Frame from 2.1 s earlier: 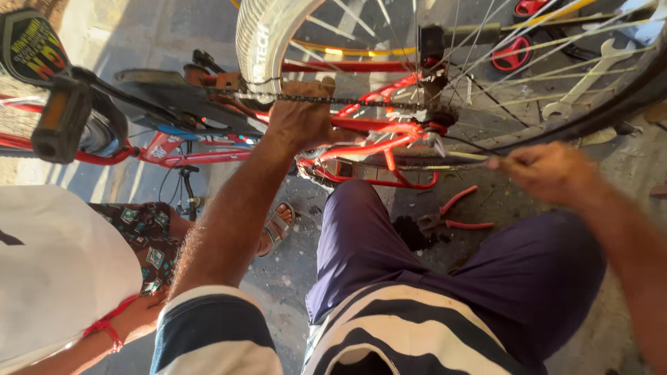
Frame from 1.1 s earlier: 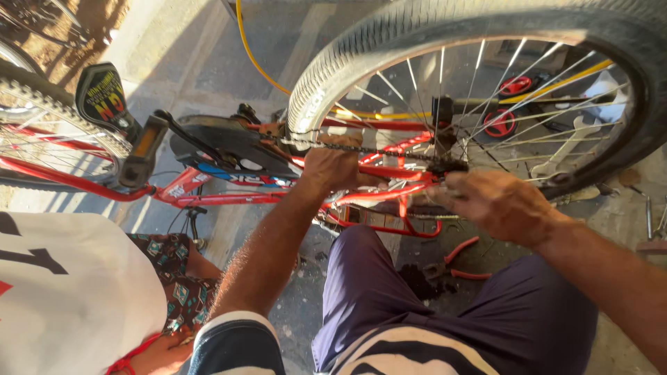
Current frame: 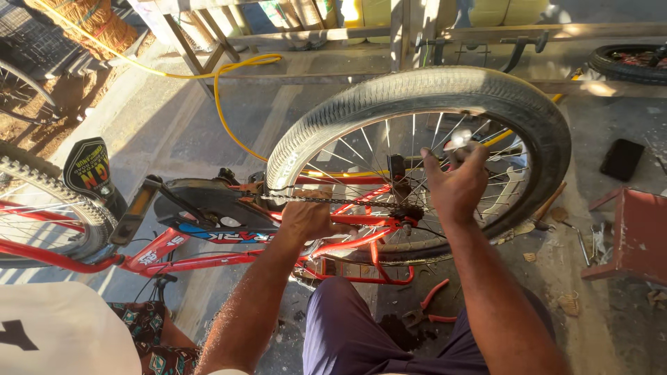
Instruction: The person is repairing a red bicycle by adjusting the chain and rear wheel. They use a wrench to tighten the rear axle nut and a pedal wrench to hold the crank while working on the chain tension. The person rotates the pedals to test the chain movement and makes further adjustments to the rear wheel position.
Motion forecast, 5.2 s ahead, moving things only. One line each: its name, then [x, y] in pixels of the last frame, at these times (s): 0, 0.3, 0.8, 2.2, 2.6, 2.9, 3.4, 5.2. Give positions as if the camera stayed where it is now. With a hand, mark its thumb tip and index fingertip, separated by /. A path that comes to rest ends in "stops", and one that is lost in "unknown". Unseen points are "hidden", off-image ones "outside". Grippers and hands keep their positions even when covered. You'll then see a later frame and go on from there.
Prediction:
long offset ring wrench: [457, 144] [451, 153] [474, 249] [453, 253] [449, 252] [453, 252] [453, 252] [421, 247]
black bicycle pedal and crank: [133, 214] [133, 214] [133, 214] [133, 214] [133, 214] [106, 220] [237, 231] [196, 215]
bicycle wheel with worn grey tyre: [406, 187] [406, 187] [406, 187] [406, 187] [406, 187] [406, 187] [395, 195] [404, 196]
left hand: [354, 237]/[330, 202] [354, 238]/[336, 193] [355, 236]/[324, 195] [354, 239]/[327, 193] [321, 236]/[307, 217] [144, 219]/[87, 211] [264, 259]/[246, 238] [369, 230]/[356, 215]
right hand: [422, 150]/[460, 145] [424, 154]/[456, 145] [436, 258]/[435, 248] [421, 241]/[426, 242] [418, 243]/[432, 244] [417, 246]/[433, 245] [417, 247]/[434, 246] [418, 265]/[417, 264]

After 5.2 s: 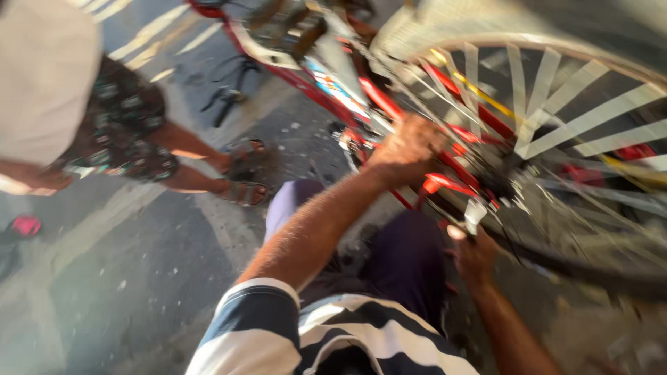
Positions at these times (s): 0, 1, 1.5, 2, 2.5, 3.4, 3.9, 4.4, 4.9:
long offset ring wrench: [474, 219] [501, 257] [456, 238] [459, 231] [500, 245] [461, 230] [498, 255] [515, 272] [463, 224]
left hand: [442, 170]/[443, 145] [438, 181]/[440, 145] [436, 186]/[444, 145] [439, 178]/[445, 142] [442, 180]/[445, 143] [440, 176]/[445, 139] [440, 180]/[443, 143] [441, 181]/[443, 145] [434, 174]/[440, 140]
right hand: [455, 230]/[455, 227] [480, 235]/[485, 233] [448, 247]/[457, 254] [449, 236]/[448, 235] [492, 254]/[508, 259] [449, 234]/[449, 230] [470, 234]/[481, 230] [509, 278]/[533, 309] [436, 217]/[446, 208]

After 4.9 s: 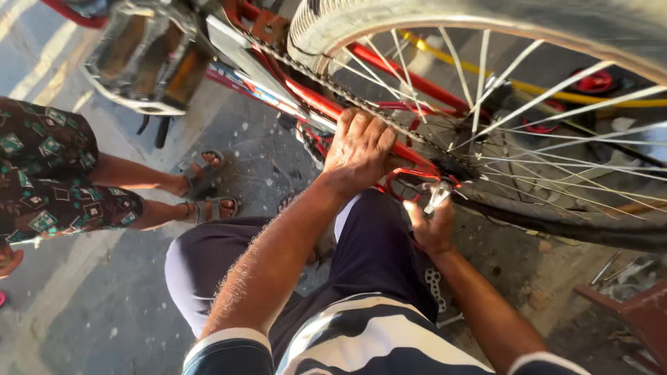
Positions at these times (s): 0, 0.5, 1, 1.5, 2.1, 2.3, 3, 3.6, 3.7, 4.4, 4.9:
long offset ring wrench: [438, 200] [476, 227] [468, 222] [460, 217] stops
black bicycle pedal and crank: [146, 63] [146, 63] [146, 63] [137, 46] [278, 131] [264, 128] [207, 99] [256, 128] [216, 110] [280, 138] [20, 28]
bicycle wheel with worn grey tyre: [471, 141] [471, 141] [471, 141] [471, 141] [471, 141] [470, 137] [474, 140] [470, 140] [472, 138] [462, 143] [448, 158]
left hand: [396, 161]/[393, 124] [401, 162]/[397, 124] [399, 164]/[394, 126] [240, 108]/[234, 82] [282, 142]/[270, 127] [274, 127]/[266, 112] [212, 118]/[208, 99] [253, 131]/[246, 122] [221, 120]/[214, 109] [275, 142]/[258, 134] [45, 30]/[26, 18]
right hand: [410, 198]/[418, 186] [446, 215]/[454, 208] [450, 221]/[467, 236] [441, 219]/[462, 229] [439, 220]/[460, 229] [442, 219]/[462, 225] [443, 220]/[465, 232] [442, 222]/[462, 229] [442, 222]/[464, 231] [438, 221]/[459, 228] [439, 220]/[464, 232]

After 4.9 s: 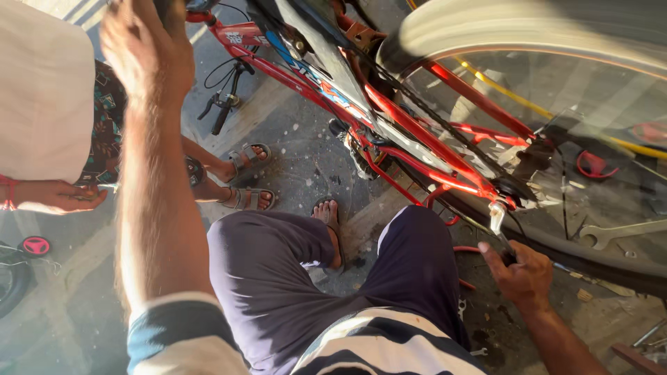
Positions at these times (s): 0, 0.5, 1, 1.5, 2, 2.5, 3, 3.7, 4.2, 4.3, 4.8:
long offset ring wrench: [505, 246] [505, 243] [513, 240] [526, 238] [530, 249] [522, 251] [520, 248] [519, 246] [520, 247] stops
black bicycle pedal and crank: [165, 12] [274, 107] [298, 116] [250, 89] stops
left hand: [186, 17]/[175, 5] [278, 124]/[276, 107] [291, 148]/[289, 112] [342, 172]/[335, 157] [393, 175]/[401, 170] [376, 151]/[391, 156] [378, 149]/[386, 158] [378, 145]/[385, 160] [376, 144]/[381, 163] [375, 148]/[387, 157] [377, 150]/[371, 131]
right hand: [483, 245]/[507, 261] [483, 244]/[504, 255] [495, 243]/[510, 254] [521, 249]/[525, 249] [523, 251]/[520, 259] [518, 251]/[515, 260] stops

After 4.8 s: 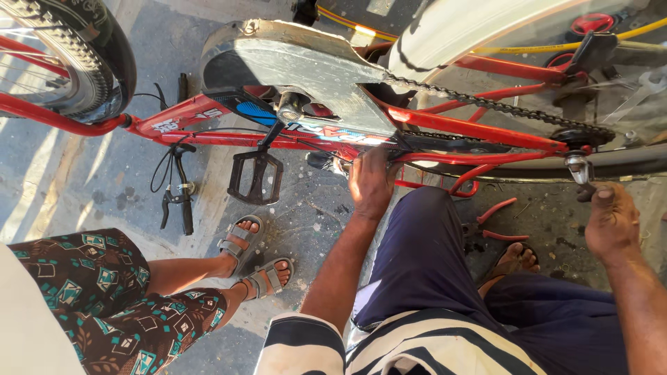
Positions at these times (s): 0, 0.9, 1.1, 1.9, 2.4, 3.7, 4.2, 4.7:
long offset ring wrench: [584, 183] [585, 180] [581, 180] [598, 190] [603, 194] stops
red-handled pliers: [486, 226] [486, 226] [486, 226] [486, 226] [486, 218] [386, 226] [402, 202] [422, 189]
left hand: [401, 165]/[387, 150] [355, 149]/[355, 147] [360, 144]/[358, 144] [376, 164]/[369, 148] [375, 162]/[369, 157] [350, 131]/[355, 125] [375, 157]/[359, 134] [373, 163]/[355, 133]
right hand: [600, 189]/[584, 196] [603, 188]/[587, 196] [599, 189]/[583, 198] [570, 204]/[578, 198] [483, 226]/[486, 218] [391, 238]/[394, 229] [408, 231]/[410, 215] [419, 213]/[424, 195]

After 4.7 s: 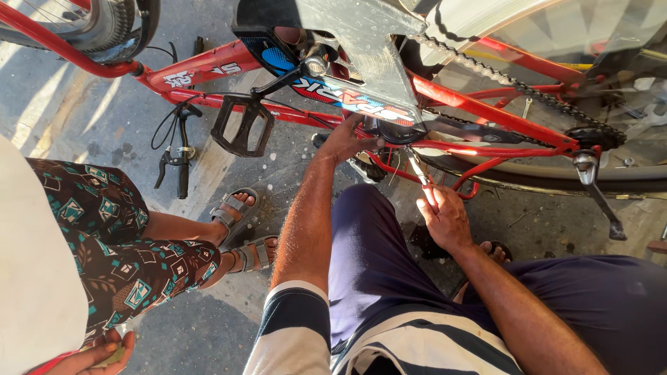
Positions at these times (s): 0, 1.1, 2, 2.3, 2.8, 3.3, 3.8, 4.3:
long offset ring wrench: [602, 203] [602, 203] [602, 203] [602, 203] [602, 203] [586, 196] outside [645, 199]
red-handled pliers: [425, 181] [413, 200] [433, 240] [430, 243] [437, 236] [447, 234] stops
black bicycle pedal and crank: [243, 126] [243, 126] [259, 124] [406, 148] [267, 132] [240, 71] [295, 152] [307, 152]
bicycle wheel with worn grey tyre: [596, 108] [596, 108] [613, 99] [602, 105] [625, 102] outside [599, 108] [604, 108]
left hand: [383, 147]/[368, 117] [385, 146]/[370, 114] [292, 127]/[256, 110] [406, 156]/[393, 141] [285, 145]/[252, 105] [275, 41]/[245, 13] [311, 160]/[300, 156] [312, 161]/[295, 158]
right hand: [420, 202]/[427, 186] [399, 219]/[403, 209] [444, 260]/[451, 246] [441, 256]/[450, 249] [431, 233]/[441, 214] [576, 185]/[580, 181] [590, 189]/[603, 189] [636, 216]/outside

